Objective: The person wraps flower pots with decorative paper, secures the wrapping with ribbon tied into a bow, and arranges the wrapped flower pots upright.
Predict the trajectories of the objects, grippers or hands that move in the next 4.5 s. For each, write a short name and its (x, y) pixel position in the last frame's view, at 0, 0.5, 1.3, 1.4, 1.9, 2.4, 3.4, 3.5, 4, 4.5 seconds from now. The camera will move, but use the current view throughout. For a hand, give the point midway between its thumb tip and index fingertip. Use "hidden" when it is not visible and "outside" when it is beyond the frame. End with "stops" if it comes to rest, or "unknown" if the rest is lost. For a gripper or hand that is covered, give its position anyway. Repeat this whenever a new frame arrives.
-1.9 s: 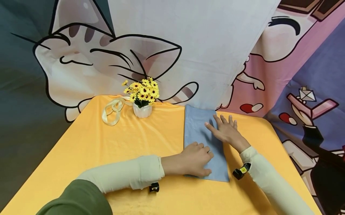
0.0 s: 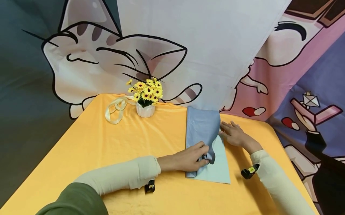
blue wrapping paper: (206, 143) (206, 144) (191, 139) (190, 140) (186, 139) stops
left hand: (206, 160) (200, 157) (167, 148) (164, 149) (157, 157) unknown
right hand: (219, 128) (210, 132) (207, 133) (207, 132) (207, 132) (207, 131) (205, 134) (205, 134) (213, 149) (217, 171)

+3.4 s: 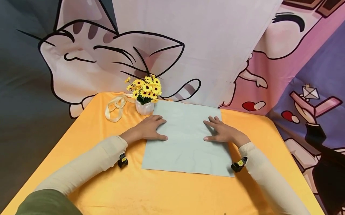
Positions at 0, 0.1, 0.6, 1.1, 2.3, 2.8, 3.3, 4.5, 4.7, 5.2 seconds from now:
white pot of yellow flowers: (144, 97) (144, 97) (144, 97) (144, 97) (145, 95) (155, 95) (181, 107) (216, 126) (218, 130) (219, 131)
left hand: (166, 129) (166, 129) (146, 113) (140, 102) (146, 100) (155, 100) (176, 112) (204, 126) (208, 128) (210, 127)
right hand: (204, 130) (205, 130) (212, 144) (217, 166) (215, 169) stops

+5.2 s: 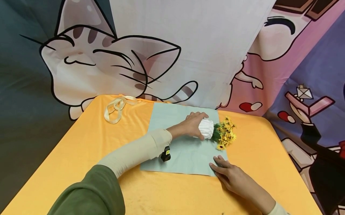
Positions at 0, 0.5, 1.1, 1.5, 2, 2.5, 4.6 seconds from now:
white pot of yellow flowers: (215, 131) (214, 131) (211, 129) stops
left hand: (207, 128) (205, 126) (184, 126) (170, 126) (156, 126) (152, 124) unknown
right hand: (213, 170) (212, 170) (211, 162) (205, 140) (202, 127) stops

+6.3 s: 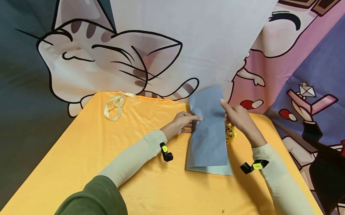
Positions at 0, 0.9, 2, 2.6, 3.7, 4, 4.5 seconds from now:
white pot of yellow flowers: (229, 133) (229, 133) (229, 133) (226, 127) (204, 111) stops
blue wrapping paper: (208, 131) (209, 132) (210, 131) (209, 129) (201, 121) stops
left hand: (197, 118) (199, 115) (206, 118) (203, 118) (196, 128) (194, 124) (194, 123)

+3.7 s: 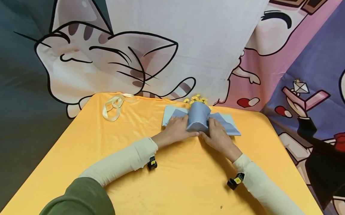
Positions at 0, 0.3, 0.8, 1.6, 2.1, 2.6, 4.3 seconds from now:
white pot of yellow flowers: (197, 107) (197, 108) (198, 107) (195, 106) (173, 106) (159, 106) (168, 104)
blue wrapping paper: (198, 119) (198, 119) (198, 119) (196, 119) (179, 117) (168, 117) (165, 122)
left hand: (193, 127) (192, 123) (191, 122) (189, 122) (172, 120) (161, 121) unknown
right hand: (204, 127) (204, 126) (204, 125) (201, 123) (185, 121) (174, 121) (160, 117)

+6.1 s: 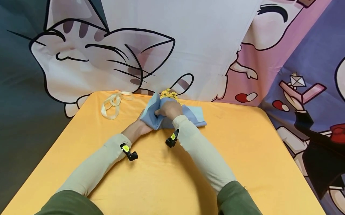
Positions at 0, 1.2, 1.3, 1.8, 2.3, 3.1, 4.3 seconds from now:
blue wrapping paper: (167, 120) (166, 117) (167, 118) (170, 118) (173, 118) (174, 118) (184, 117)
left hand: (157, 104) (158, 100) (159, 99) (160, 98) (167, 102) (172, 103) (177, 103)
right hand: (160, 113) (166, 108) (166, 109) (169, 112) (176, 114) (175, 112) (201, 120)

